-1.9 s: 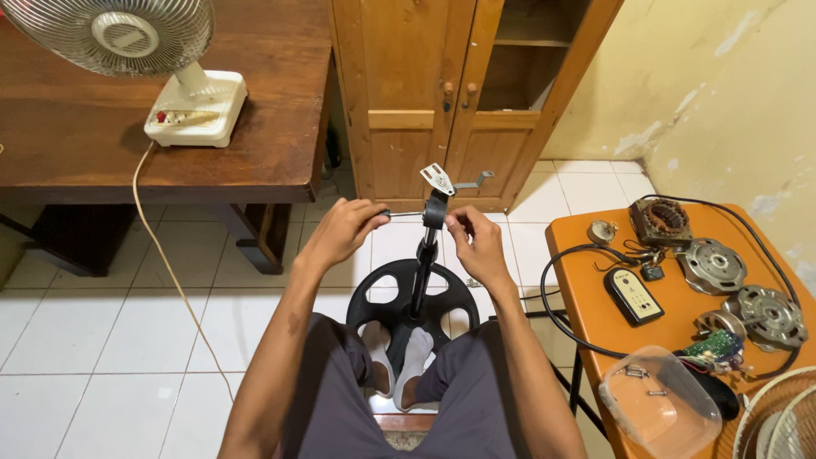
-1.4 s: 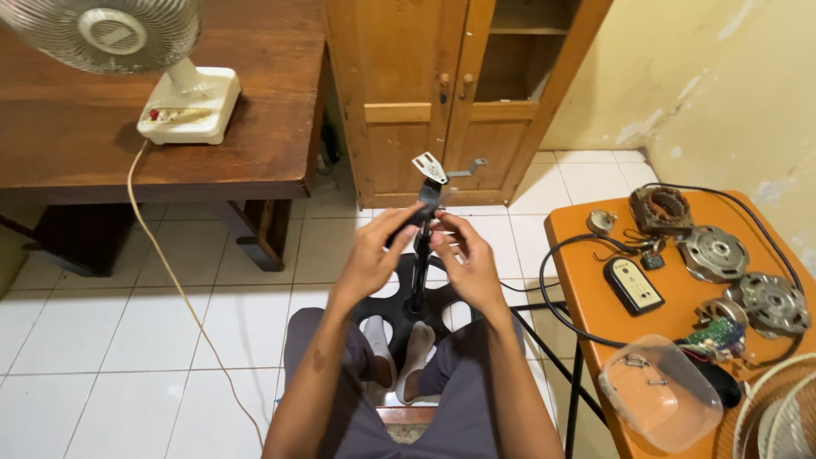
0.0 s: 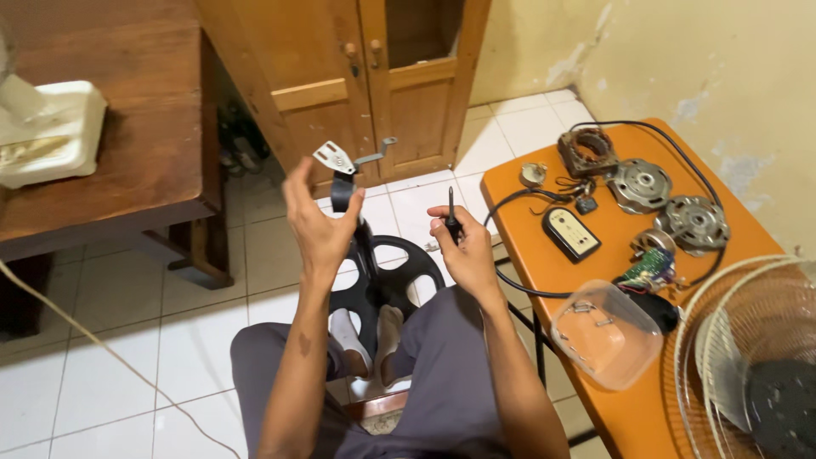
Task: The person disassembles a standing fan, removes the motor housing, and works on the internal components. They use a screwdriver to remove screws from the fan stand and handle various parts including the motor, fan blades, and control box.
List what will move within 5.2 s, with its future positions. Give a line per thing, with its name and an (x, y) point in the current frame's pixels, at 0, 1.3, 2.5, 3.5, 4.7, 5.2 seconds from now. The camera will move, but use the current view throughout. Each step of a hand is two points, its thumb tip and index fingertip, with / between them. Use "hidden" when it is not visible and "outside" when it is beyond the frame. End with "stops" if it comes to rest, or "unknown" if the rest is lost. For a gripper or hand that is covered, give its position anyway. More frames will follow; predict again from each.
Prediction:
black-handled screwdriver: (453, 218) (391, 209) (394, 198) (384, 199) (433, 208) (557, 251)
left hand: (358, 190)/(310, 163) (357, 220)/(344, 186) (346, 175)/(342, 155) (366, 184)/(338, 148) (394, 205)/(373, 188) (556, 239)/(563, 227)
right hand: (432, 224)/(430, 214) (354, 195)/(368, 169) (372, 185)/(365, 167) (384, 169)/(373, 146) (406, 203)/(417, 176) (539, 252)/(541, 229)

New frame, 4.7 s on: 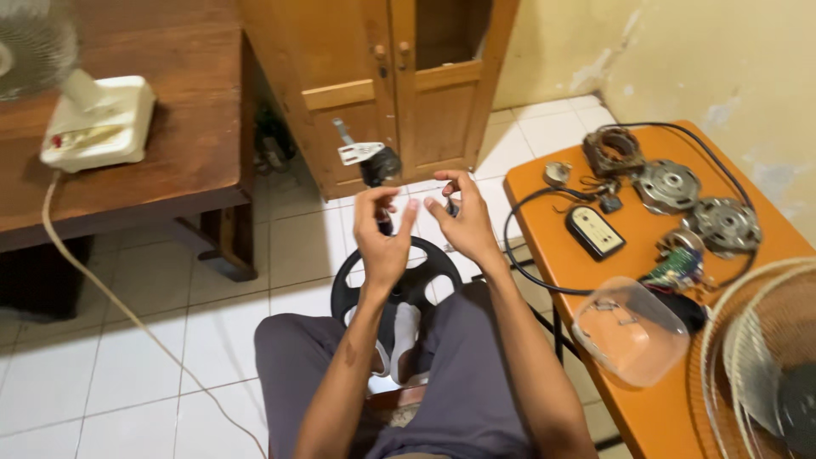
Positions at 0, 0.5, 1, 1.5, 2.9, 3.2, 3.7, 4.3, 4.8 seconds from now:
black-handled screwdriver: (453, 207) (576, 249) (709, 307) (733, 321) (764, 348) (809, 365) outside (805, 357) (791, 329)
clear plastic screw container: (630, 330) (630, 330) (630, 330) (630, 330) (686, 363) (716, 354) (725, 358) (729, 323) (738, 283)
control box cover with cream panel: (594, 231) (594, 231) (624, 253) (597, 240) stops
black control box back cover: (683, 310) (683, 310) (683, 310) (683, 310) (683, 310) (683, 310) (665, 337) (637, 335) (635, 335)
circuit board with wires: (675, 268) (675, 268) (675, 268) (680, 287) (662, 276) (663, 273) (676, 285) stops
left hand: (416, 202)/(396, 186) (576, 236)/(583, 225) (605, 267)/(633, 251) (664, 277)/(661, 262) (635, 291)/(629, 280) (640, 296)/(629, 280) (656, 331)/(656, 309) (610, 353)/(618, 337) (624, 300)/(625, 282)
right hand: (427, 202)/(438, 176) (558, 249)/(560, 227) (694, 306)/(700, 300) (711, 319)/(718, 316) (745, 351)/(746, 350) (786, 364)/(791, 361) (792, 374)/(800, 370) (784, 356)/(795, 354) (772, 327)/(786, 325)

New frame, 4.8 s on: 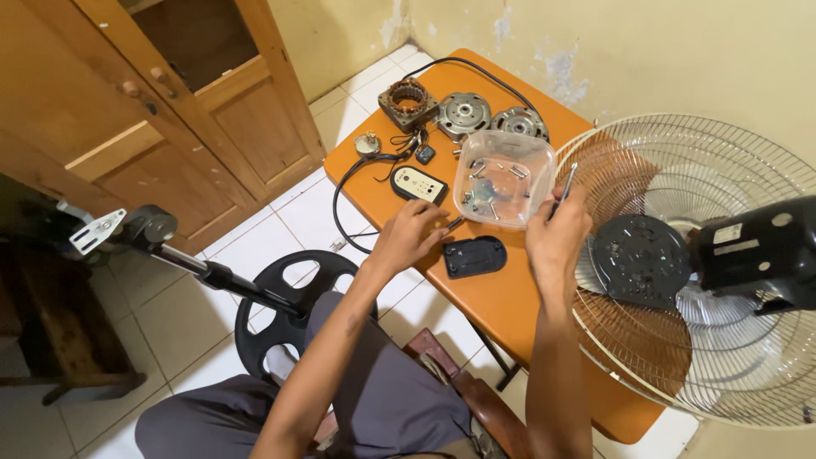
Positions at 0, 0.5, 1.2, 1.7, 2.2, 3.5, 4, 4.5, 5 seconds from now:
black-handled screwdriver: (562, 194) (574, 191) (573, 191) (543, 185) (519, 176) (488, 191) (483, 223) (560, 244) (546, 275)
clear plastic screw container: (504, 179) (515, 167) (511, 168) (486, 167) (463, 163) (427, 179) stops
control box cover with cream panel: (418, 186) (418, 186) (418, 186) (418, 186) (407, 182) (386, 193) (440, 225) (502, 231) (498, 242)
circuit board with wires: (481, 196) (481, 198) (471, 212) (480, 223) (487, 223) stops
left hand: (447, 232)/(443, 215) (479, 221)/(466, 201) (460, 222)/(456, 216) (454, 220)/(457, 215) (415, 213)/(420, 175) (400, 216)/(383, 179) (444, 251)/(438, 202) (467, 243)/(471, 228) (455, 258)/(467, 250)
right hand: (551, 199)/(558, 192) (560, 191)/(567, 190) (557, 190)/(562, 188) (531, 186)/(537, 181) (507, 180)/(513, 176) (469, 192)/(472, 187) (462, 229)/(469, 224) (536, 246)/(539, 223) (517, 292)/(523, 257)

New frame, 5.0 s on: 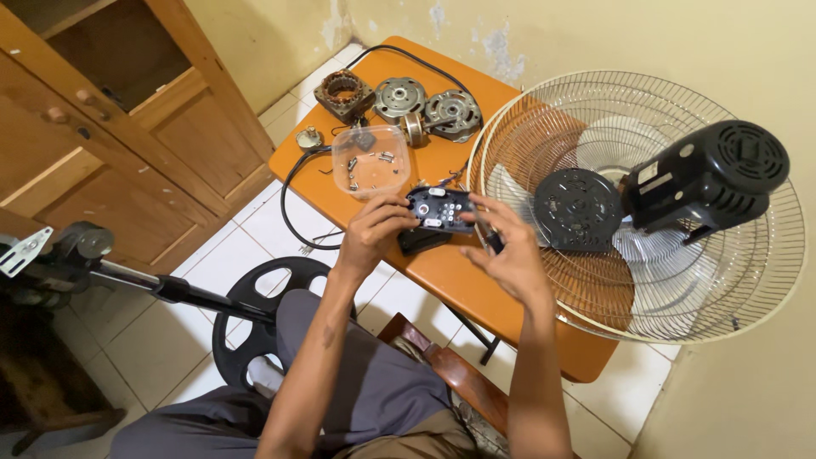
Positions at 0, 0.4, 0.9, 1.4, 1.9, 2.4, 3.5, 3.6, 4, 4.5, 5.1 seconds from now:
black-handled screwdriver: (488, 233) (450, 233) (448, 236) (447, 235) (449, 233) (440, 220) (415, 137) (419, 132) (431, 100) (436, 93) (427, 127)
clear plastic screw container: (371, 161) (371, 161) (371, 161) (371, 161) (371, 161) (371, 161) (366, 118) (367, 116) (381, 75) (397, 67) (395, 73)
control box cover with cream panel: (441, 209) (428, 239) (433, 240) (436, 238) (435, 233) (404, 216) (331, 143) (333, 141) (332, 123) (356, 94) (370, 147)
left hand: (402, 230)/(411, 220) (395, 252)/(400, 247) (400, 248)/(412, 235) (419, 257)/(414, 206) (417, 247)/(411, 212) (392, 227)/(392, 194) (315, 146)/(317, 133) (321, 145)/(322, 131) (321, 129)/(322, 114) (347, 97)/(348, 81) (361, 148)/(362, 137)
right hand: (464, 254)/(464, 220) (421, 266)/(441, 219) (423, 258)/(448, 223) (427, 251)/(453, 221) (425, 244)/(453, 218) (421, 217)/(442, 208) (403, 140)/(403, 145) (408, 136)/(411, 139) (418, 105)/(415, 111) (420, 88)/(423, 95) (410, 122)/(419, 122)

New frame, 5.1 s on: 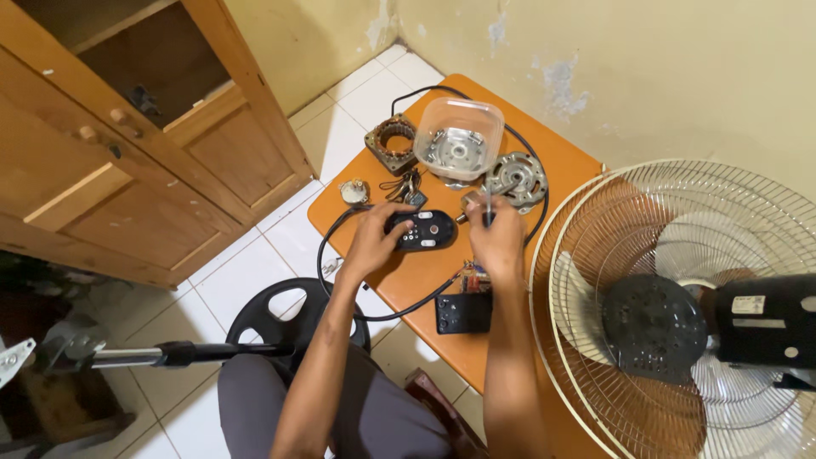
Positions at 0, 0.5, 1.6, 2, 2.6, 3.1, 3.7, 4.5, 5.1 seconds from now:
black-handled screwdriver: (488, 209) (501, 268) (514, 263) (488, 276) (507, 266) (526, 278) (522, 210) (421, 249) (439, 277)
control box cover with cream panel: (422, 231) (428, 253) (412, 273) stops
circuit board with wires: (474, 277) (480, 278) (482, 263) (463, 259) (477, 263) (489, 249) (474, 225) (409, 259) (407, 254)
left hand: (409, 224)/(410, 209) (416, 241)/(416, 229) (461, 267)/(456, 259) (439, 255)/(440, 251) (456, 272)/(455, 262) (463, 263)/(460, 254) (452, 255)/(449, 243) (418, 270)/(413, 246) (413, 297)/(394, 254)
right hand: (470, 203)/(478, 200) (503, 284)/(502, 265) (505, 269)/(512, 250) (476, 289)/(486, 254) (493, 261)/(495, 256) (523, 232)/(522, 226) (514, 177)/(519, 157) (405, 257)/(387, 233) (407, 285)/(414, 268)

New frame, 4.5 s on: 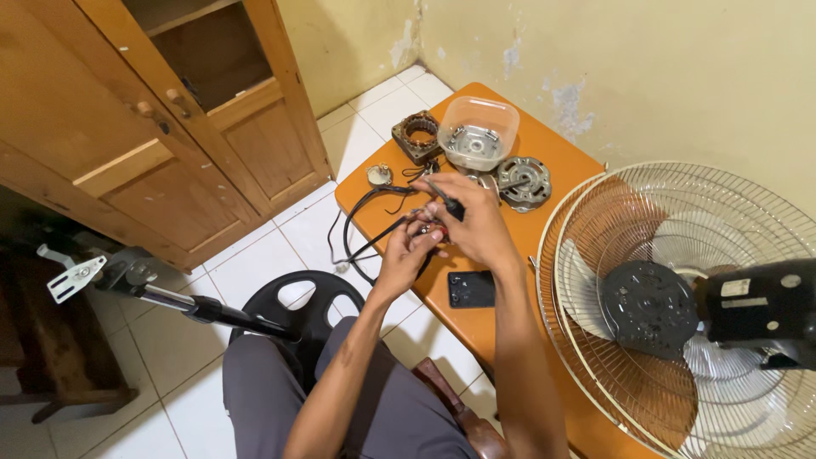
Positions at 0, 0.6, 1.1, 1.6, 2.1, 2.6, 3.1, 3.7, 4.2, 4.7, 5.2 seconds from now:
black-handled screwdriver: (447, 201) (455, 238) (464, 235) (481, 222) (470, 223) (467, 226) (453, 242) (484, 232) (454, 258) (475, 234) (484, 234)
circuit board with wires: (428, 226) (426, 225) (418, 232) (449, 236) (436, 224) (435, 203) (391, 155) (391, 167) (379, 172) (399, 178) (419, 177)
left hand: (436, 234)/(434, 215) (430, 255)/(417, 218) (404, 244)/(408, 239) (410, 247)/(399, 258) (409, 218)/(419, 206) (417, 219)/(422, 217) (386, 181)/(394, 181) (390, 191)/(383, 189) (387, 193)/(377, 192) (393, 205)/(390, 199) (410, 202)/(407, 191)
right hand: (433, 208)/(420, 185) (427, 242)/(434, 230) (445, 232)/(449, 221) (455, 216)/(458, 232) (443, 227)/(447, 215) (447, 225)/(451, 196) (429, 259)/(435, 213) (449, 237)/(455, 226) (421, 266)/(428, 256) (451, 235)/(455, 226) (453, 233)/(456, 215)

